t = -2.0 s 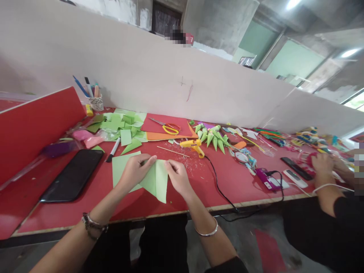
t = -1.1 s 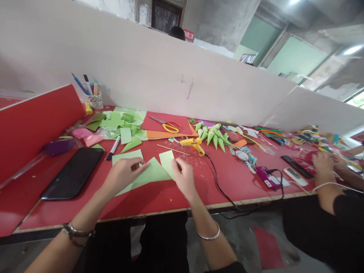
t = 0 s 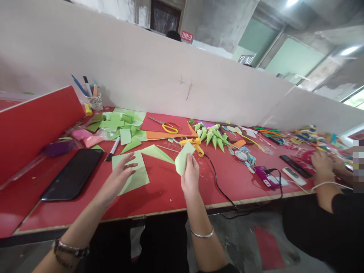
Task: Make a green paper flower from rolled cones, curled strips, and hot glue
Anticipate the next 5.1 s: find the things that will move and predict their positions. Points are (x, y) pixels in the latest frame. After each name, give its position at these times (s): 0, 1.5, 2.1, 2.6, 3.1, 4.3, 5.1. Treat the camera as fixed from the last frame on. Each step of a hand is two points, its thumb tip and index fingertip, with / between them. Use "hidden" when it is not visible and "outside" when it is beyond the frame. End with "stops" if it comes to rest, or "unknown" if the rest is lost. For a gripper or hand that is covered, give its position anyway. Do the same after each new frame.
creased light green paper square: (158, 154) (134, 152) (121, 162) (108, 157) (138, 160) (157, 171) (157, 170)
light green rectangular paper strip: (184, 158) (156, 163) (146, 132) (137, 117) hidden hidden hidden
left hand: (131, 163)/(137, 155) (144, 164)/(143, 182) (125, 172)/(123, 186) (109, 176)/(104, 193) (133, 179)/(130, 191) (155, 183)/(155, 176) (147, 170)/(139, 183)
right hand: (190, 154)/(184, 152) (154, 168)/(155, 179) (145, 138)/(146, 142) (130, 124)/(133, 121) (149, 160)/(149, 165) (171, 166)/(170, 179) (175, 172)/(173, 174)

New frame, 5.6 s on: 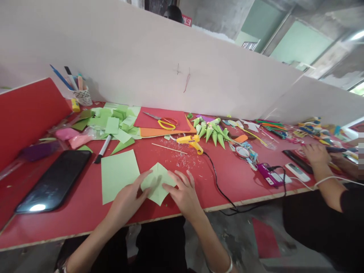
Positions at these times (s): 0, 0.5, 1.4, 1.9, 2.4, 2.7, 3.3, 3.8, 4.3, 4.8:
left hand: (148, 187)/(149, 174) (151, 198)/(152, 186) (145, 181)/(141, 186) (146, 183)/(146, 179) (142, 188)/(156, 171) (139, 189)/(158, 170) (139, 188)/(158, 170) (140, 188)/(159, 169) (138, 189)/(160, 169) (137, 189)/(154, 163)
right hand: (169, 189)/(162, 186) (169, 185)/(167, 188) (168, 177)/(170, 178) (168, 176)/(170, 177) (168, 176)/(170, 176) (168, 175)/(169, 174) (147, 198)/(141, 190) (151, 197)/(145, 189) (180, 192)/(173, 184) (172, 185)/(174, 169)

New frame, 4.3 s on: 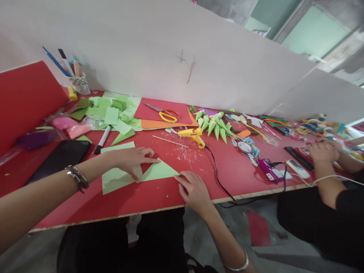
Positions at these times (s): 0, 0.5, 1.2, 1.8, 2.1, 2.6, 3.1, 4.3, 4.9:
creased light green paper square: (160, 171) (159, 169) (157, 147) (153, 159) (153, 167) (146, 158) (148, 159) (151, 157) (152, 166)
left hand: (139, 180)/(160, 161) (137, 180)/(155, 155) (154, 150)/(148, 156) (148, 147)/(147, 157) (151, 153)/(144, 161) (142, 147)/(133, 155) (145, 150)/(139, 157) (124, 138)/(123, 140) (148, 154)/(144, 161)
right hand: (181, 185)/(174, 177) (173, 177)/(175, 162) (169, 146)/(171, 134) (158, 150)/(158, 154) (154, 156)/(154, 159) (163, 152)/(161, 155) (156, 152)/(154, 152) (157, 149)/(157, 153) (152, 157)/(151, 158)

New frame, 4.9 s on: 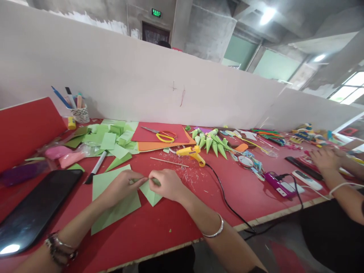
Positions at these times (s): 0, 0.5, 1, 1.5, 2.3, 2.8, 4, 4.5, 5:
creased light green paper square: (152, 193) (141, 180) (140, 186) (145, 184) (141, 177) (141, 175) (146, 163) (142, 166) (141, 161)
left hand: (146, 179)/(143, 187) (131, 171)/(130, 174) (135, 174)/(135, 178) (137, 172)/(136, 178) (136, 170)/(146, 167) unknown
right hand: (152, 181)/(151, 182) (162, 174)/(163, 178) (152, 178)/(150, 179) (152, 176)/(153, 182) (150, 171)/(150, 177) (153, 172)/(149, 176) (159, 165)/(159, 164) (156, 168)/(160, 172) (153, 170)/(154, 163)

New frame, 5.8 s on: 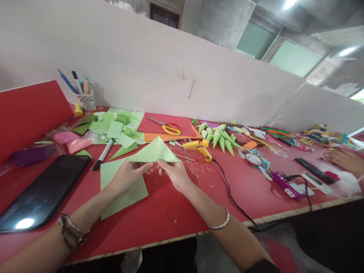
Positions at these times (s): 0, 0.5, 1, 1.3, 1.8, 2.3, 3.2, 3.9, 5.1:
creased light green paper square: (156, 152) (155, 155) (154, 160) (155, 159) (157, 162) (155, 163) (154, 165) (154, 163) (153, 167)
left hand: (154, 165)/(153, 170) (152, 167)/(147, 178) (153, 171)/(152, 174) (152, 168)/(152, 169) (151, 167)/(153, 167) (152, 168)/(156, 162) (155, 168)/(151, 179) stops
right hand: (158, 161)/(158, 167) (156, 165)/(157, 166) (154, 169)/(153, 170) (155, 168)/(153, 167) (154, 169)/(155, 171) (155, 165)/(156, 162) (155, 168)/(156, 166) (157, 163)/(158, 173) (157, 165)/(160, 177)

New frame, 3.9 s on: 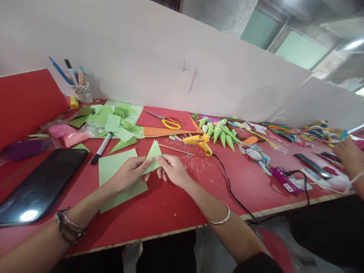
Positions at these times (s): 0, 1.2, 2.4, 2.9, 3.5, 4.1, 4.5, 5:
left hand: (156, 161)/(149, 175) (155, 161)/(149, 173) (157, 166)/(151, 179) (156, 167)/(146, 176) (149, 156)/(147, 172) (151, 160)/(150, 169) (156, 162)/(154, 171) (150, 155)/(148, 166)
right hand: (157, 157)/(157, 167) (156, 160)/(160, 171) (155, 160)/(155, 173) (158, 156)/(159, 170) (152, 171)/(154, 150) (157, 160)/(158, 161) (155, 162)/(158, 160) (159, 162)/(153, 153)

